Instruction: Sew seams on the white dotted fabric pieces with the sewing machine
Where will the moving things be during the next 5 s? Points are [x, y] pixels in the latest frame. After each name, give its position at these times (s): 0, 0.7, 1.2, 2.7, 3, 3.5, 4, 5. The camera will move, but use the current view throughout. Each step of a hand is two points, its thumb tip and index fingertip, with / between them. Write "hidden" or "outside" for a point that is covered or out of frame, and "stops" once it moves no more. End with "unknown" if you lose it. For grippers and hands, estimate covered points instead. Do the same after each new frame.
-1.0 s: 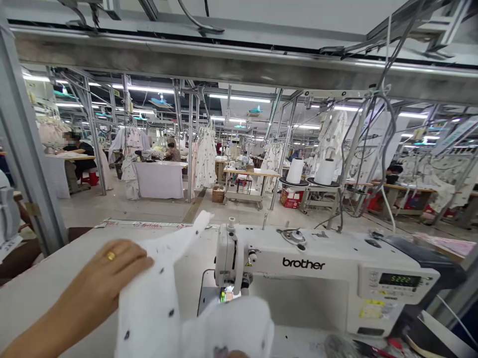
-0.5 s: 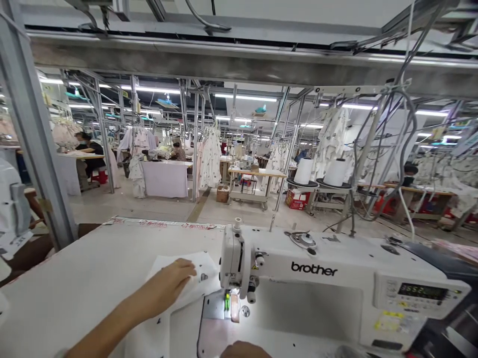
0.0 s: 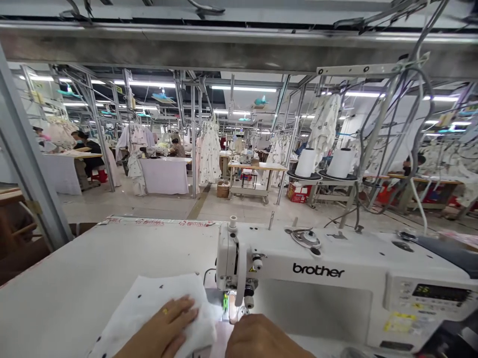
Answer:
white dotted fabric garment: [153, 316] [164, 317] [181, 299] [179, 293] [179, 296] [175, 293] [175, 295] [172, 288]
left hand: [181, 330]/[198, 310] [193, 343]/[207, 337] [203, 326]/[225, 325] [205, 301]/[222, 307] [213, 319]/[225, 325] [216, 310]/[221, 316] [218, 310]/[222, 320] [208, 312]/[225, 306]
right hand: outside outside [230, 346]/[230, 338] [230, 354]/[230, 324] [236, 334]/[233, 322] [226, 322]/[232, 313] [234, 318]/[233, 325] [228, 348]/[231, 317]

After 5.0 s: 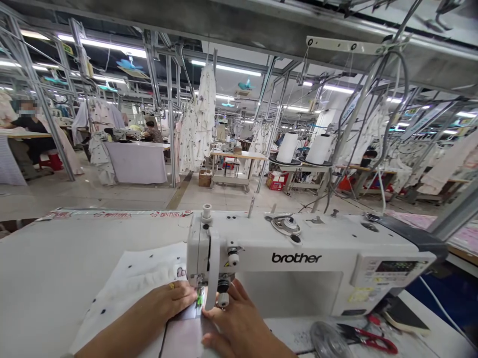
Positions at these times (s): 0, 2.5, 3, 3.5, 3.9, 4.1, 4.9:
white dotted fabric garment: [134, 290] [95, 307] [97, 285] [99, 288] [97, 296] [101, 295] [108, 293]
left hand: [179, 311]/[199, 301] outside/[169, 353] [176, 324]/[179, 313] unknown

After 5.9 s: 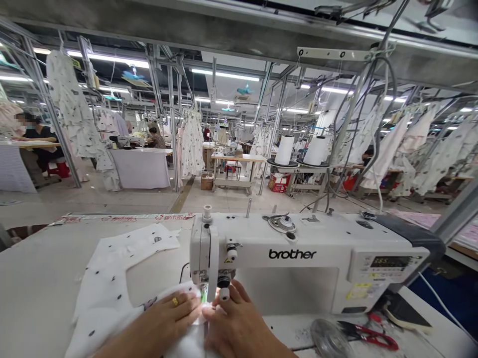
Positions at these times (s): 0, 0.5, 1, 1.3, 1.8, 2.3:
white dotted fabric garment: [116, 298] [118, 305] [121, 304] [122, 307] [129, 325] [137, 346]
left hand: [181, 314]/[202, 309] [166, 324]/[200, 310] [184, 319]/[203, 300] [182, 310]/[201, 299] unknown
right hand: [203, 342]/[208, 316] [198, 356]/[207, 318] [203, 343]/[209, 316] [206, 335]/[214, 320] outside/[187, 351] outside/[189, 354]

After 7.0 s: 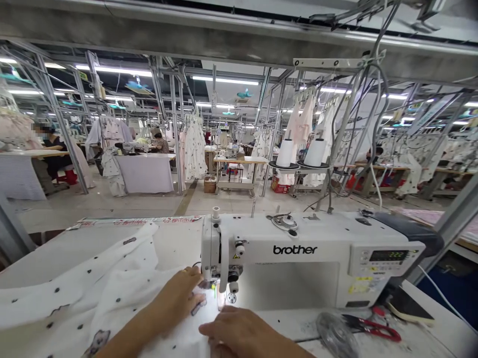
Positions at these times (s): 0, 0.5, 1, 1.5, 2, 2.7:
white dotted fabric garment: [112, 303] [124, 292] [127, 291] [124, 296] stops
left hand: [198, 293]/[202, 290] [200, 289]/[200, 292] [194, 317]/[199, 313] [198, 314]/[201, 310] [200, 308]/[199, 310] [197, 310]/[199, 307]
right hand: [214, 349]/[202, 336] [212, 343]/[215, 328] [216, 356]/[215, 350] [211, 339]/[215, 329] outside/[214, 333] [215, 352]/[213, 319]

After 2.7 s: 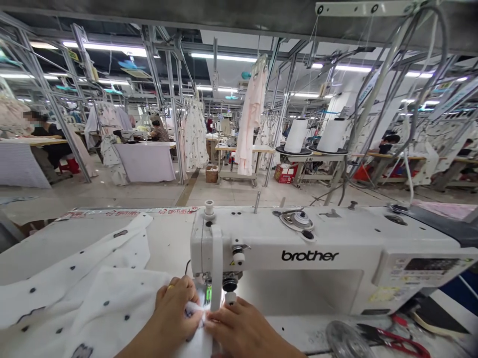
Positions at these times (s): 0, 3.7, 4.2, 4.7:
white dotted fabric garment: [105, 300] [116, 301] [117, 294] [117, 298]
left hand: [191, 311]/[193, 307] [174, 311]/[181, 319] unknown
right hand: outside/[207, 324] outside outside outside

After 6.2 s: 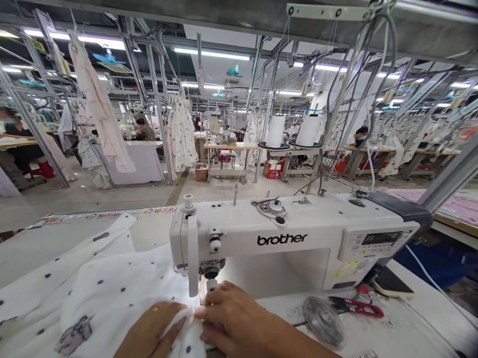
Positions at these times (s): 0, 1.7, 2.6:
left hand: [181, 317]/[187, 316] [181, 334]/[197, 325] [181, 321]/[198, 314]
right hand: [203, 342]/[200, 325] outside/[207, 352] [205, 332]/[207, 314]

